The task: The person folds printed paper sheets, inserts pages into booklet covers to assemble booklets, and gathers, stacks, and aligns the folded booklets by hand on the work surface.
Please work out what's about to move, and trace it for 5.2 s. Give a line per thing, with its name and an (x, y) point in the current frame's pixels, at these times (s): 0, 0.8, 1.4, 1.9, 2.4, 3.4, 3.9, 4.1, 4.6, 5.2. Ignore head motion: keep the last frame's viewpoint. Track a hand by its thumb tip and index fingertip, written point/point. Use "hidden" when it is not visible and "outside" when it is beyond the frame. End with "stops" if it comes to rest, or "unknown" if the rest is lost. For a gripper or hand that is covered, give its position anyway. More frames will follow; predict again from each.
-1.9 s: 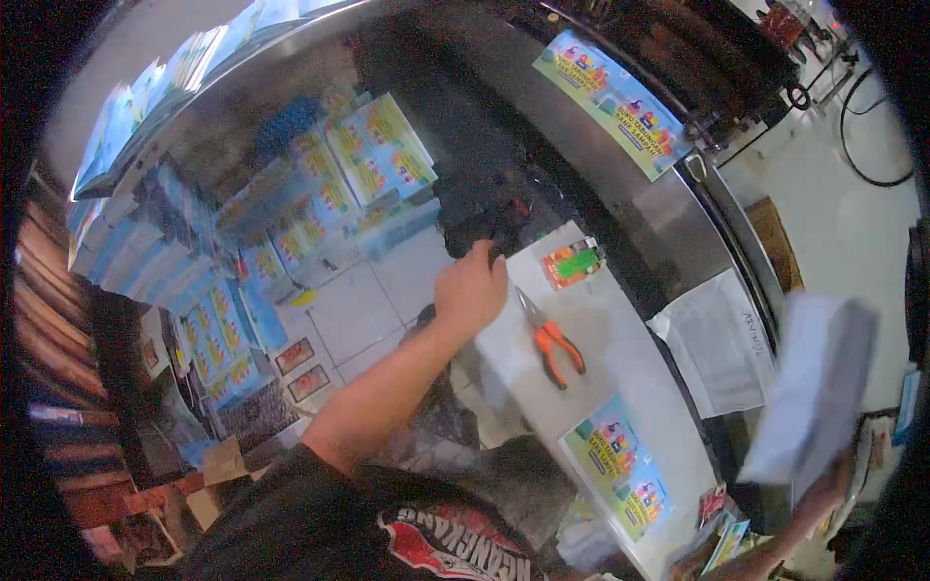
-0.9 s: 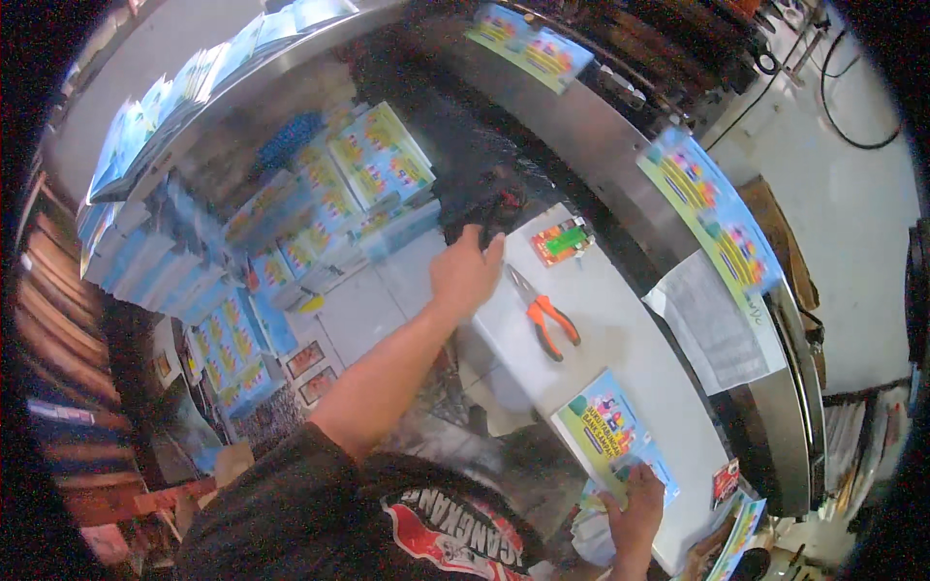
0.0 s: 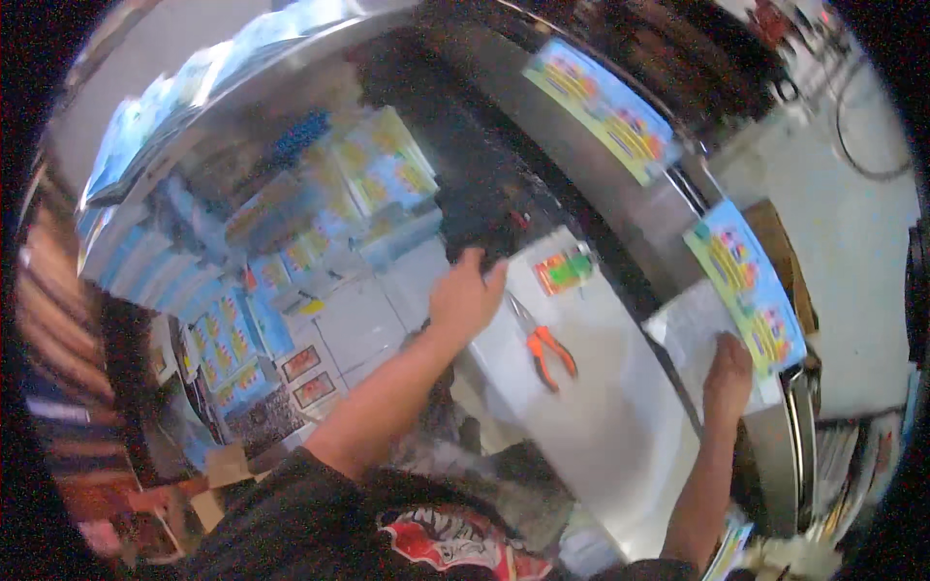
booklet with colorful cover: (745, 288) (592, 102) stops
stack of light blue booklets: (128, 134) (128, 134) (128, 134) (128, 134) (128, 134) (136, 180) (134, 194) (152, 172) (128, 187) (107, 188)
left hand: (498, 267)/(474, 256) (495, 264)/(471, 248) (495, 267)/(471, 254) (487, 467)/(510, 431) (86, 264)/(85, 214) (107, 185)/(96, 194) (153, 151)/(128, 173) (186, 114)/(158, 137) (122, 169)/(91, 175) (74, 185)/(80, 180)
right hand: (725, 354)/(725, 332) (651, 471)/(674, 455) (651, 473)/(673, 459) (653, 461)/(675, 449) (706, 399)/(713, 390) (420, 56)/(428, 57) (414, 33)/(412, 33) (408, 25)/(407, 26) (323, 3)/(321, 1) (181, 113)/(180, 96)

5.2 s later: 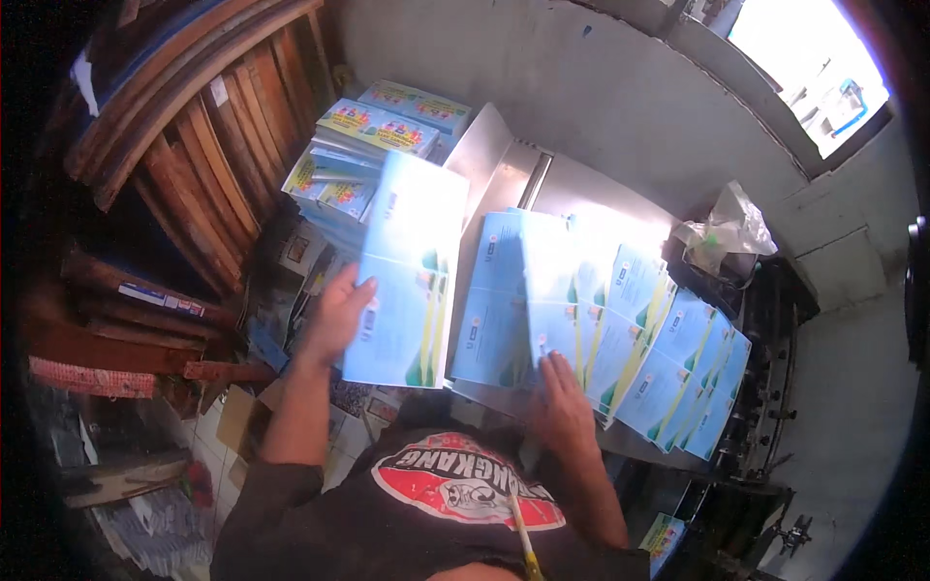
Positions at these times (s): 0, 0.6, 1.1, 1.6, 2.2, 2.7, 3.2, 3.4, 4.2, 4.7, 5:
stack of light blue booklets: (407, 272) (400, 269) (305, 281) (380, 286) (382, 268) (436, 278) (446, 290) (444, 283) (451, 296) (436, 299) (441, 287)
left hand: (373, 282)/(384, 271) (380, 281)/(389, 274) (299, 295)/(294, 275) (372, 309)/(369, 293) (374, 290)/(368, 273) (435, 283)/(441, 273) (395, 273)/(426, 277) (403, 294)/(425, 295) (417, 297)/(428, 308) (422, 299)/(424, 309) (430, 292)/(432, 304)
right hand: (532, 393)/(549, 357) (406, 386)/(396, 350) (429, 377)/(423, 340) (537, 391)/(558, 358) (451, 320)/(478, 276) (464, 333)/(471, 292) (477, 316)/(478, 308) (498, 311)/(485, 311) (510, 307)/(506, 300) (552, 314)/(575, 285) (426, 358)/(432, 309)

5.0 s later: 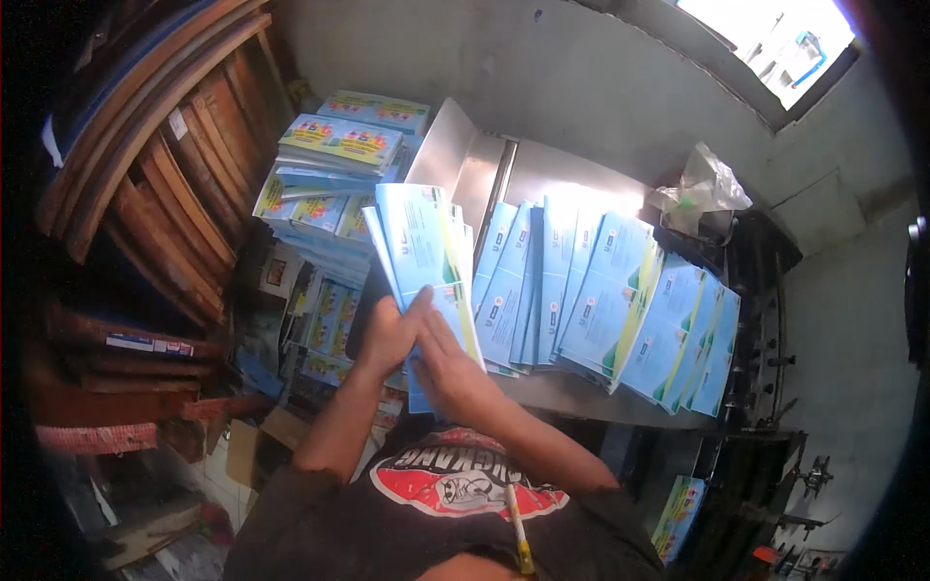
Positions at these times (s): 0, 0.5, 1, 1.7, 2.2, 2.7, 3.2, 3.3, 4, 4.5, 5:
stack of light blue booklets: (427, 288) (414, 292) (355, 254) (319, 297) (369, 301) (441, 294) (515, 288) (503, 285) (549, 295) (546, 301) (565, 312)
left hand: (418, 294)/(422, 305) (393, 286)/(402, 299) (342, 282)/(348, 306) (304, 295)/(311, 291) (357, 328)/(362, 319) (426, 313)/(428, 305) (495, 294)/(490, 288) (484, 293)/(480, 287) (545, 302)/(535, 299) (519, 303)/(513, 287) (522, 300)/(511, 289)
right hand: (426, 360)/(425, 310) (551, 283)/(565, 286) (424, 330)/(436, 319) (454, 361)/(442, 329) (412, 388)/(397, 352) (537, 329)/(543, 318) (571, 325)/(611, 278) (560, 325)/(606, 277) (613, 315)/(634, 279) (594, 328)/(624, 313) (588, 331)/(590, 309)

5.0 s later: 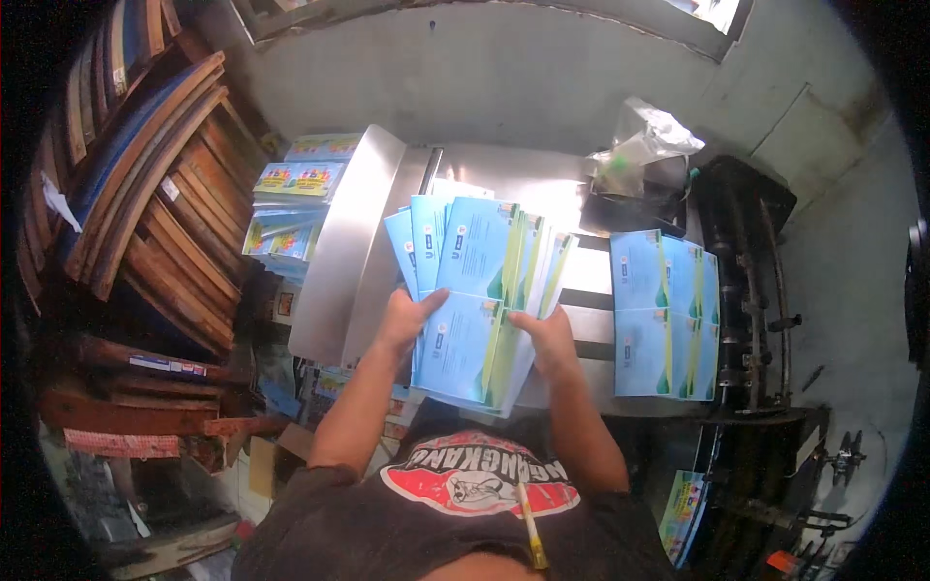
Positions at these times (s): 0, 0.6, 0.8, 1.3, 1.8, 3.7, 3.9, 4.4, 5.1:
stack of light blue booklets: (474, 298) (421, 294) (416, 289) (396, 283) (421, 293) (430, 277) (412, 277) (343, 260) (352, 294)
left hand: (443, 293)/(440, 286) (425, 296)/(396, 270) (408, 274)/(392, 266) (295, 221)/(295, 227) (388, 277)/(377, 278) (397, 260)/(405, 259) (407, 260)/(408, 251) (327, 238)/(336, 227) (338, 272)/(344, 260)
right hand: (513, 316)/(520, 294) (592, 326)/(603, 300) (583, 316)/(577, 291) (501, 306)/(506, 286) (550, 284)/(554, 268) (461, 274)/(464, 265) (448, 281)/(476, 253) (523, 317)/(498, 284) (515, 295)/(549, 267)

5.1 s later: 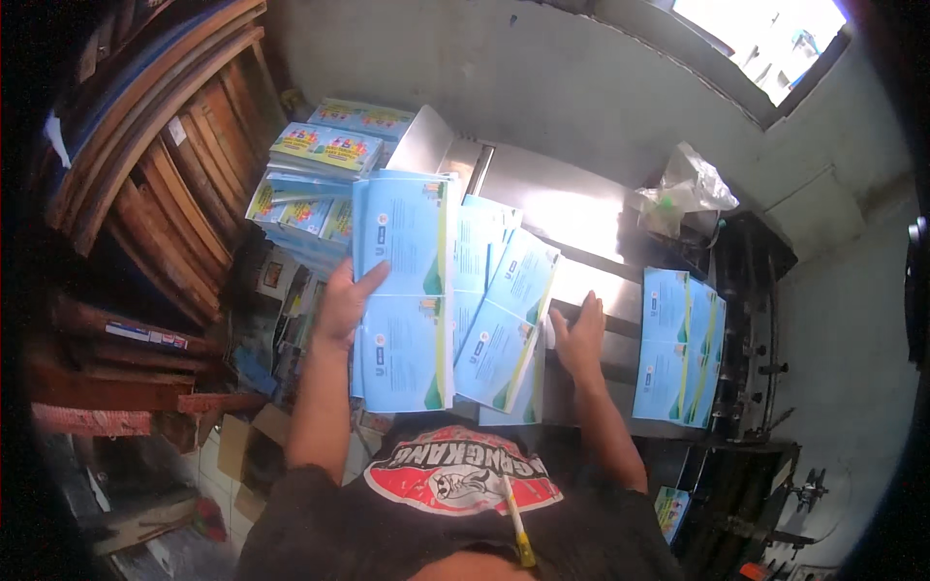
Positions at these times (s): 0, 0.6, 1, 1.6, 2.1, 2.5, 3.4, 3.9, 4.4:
stack of light blue booklets: (405, 293) (458, 307) (478, 299) (538, 281) (539, 386) (520, 375) (515, 385) (521, 367) (520, 359)
left hand: (385, 264)/(390, 250) (414, 308)/(369, 281) (474, 287)/(415, 258) (504, 298)/(498, 225) (521, 412)/(539, 319) (371, 315)/(425, 296) (422, 347)/(435, 339) (427, 361)/(434, 324) (431, 364)/(438, 311)
right hand: (552, 310)/(588, 287) (503, 310)/(531, 278) (485, 319)/(516, 272) (600, 314)/(622, 285) (656, 356)/(609, 332) (648, 395)/(619, 342) (606, 384)/(604, 359) (606, 408)/(613, 401) (612, 403)/(607, 392)

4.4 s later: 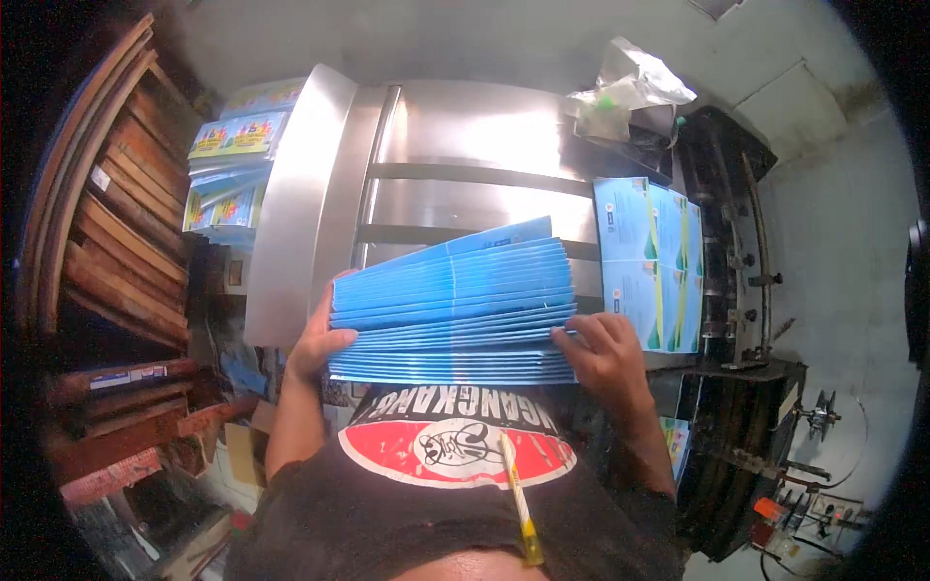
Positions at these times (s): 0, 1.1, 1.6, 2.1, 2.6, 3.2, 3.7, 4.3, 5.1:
stack of light blue booklets: (452, 311) (453, 311) (455, 333) (457, 337) (463, 343) (449, 325) (438, 307) (456, 299) (450, 304)
left hand: (353, 336)/(359, 275) (319, 311)/(357, 282) (314, 304)/(358, 301) (307, 280)/(332, 283) (304, 290)/(361, 309) (379, 370)/(331, 295) (364, 330)/(332, 221) (429, 336)/(429, 260) (437, 340)/(432, 263)
right hand: (571, 345)/(562, 334) (593, 330)/(587, 325) (739, 283)/(712, 280) (569, 266)/(558, 271) (614, 311)/(560, 280) (529, 370)/(568, 286) (515, 310)/(523, 268) (511, 336)/(531, 328) (527, 334)/(512, 337)

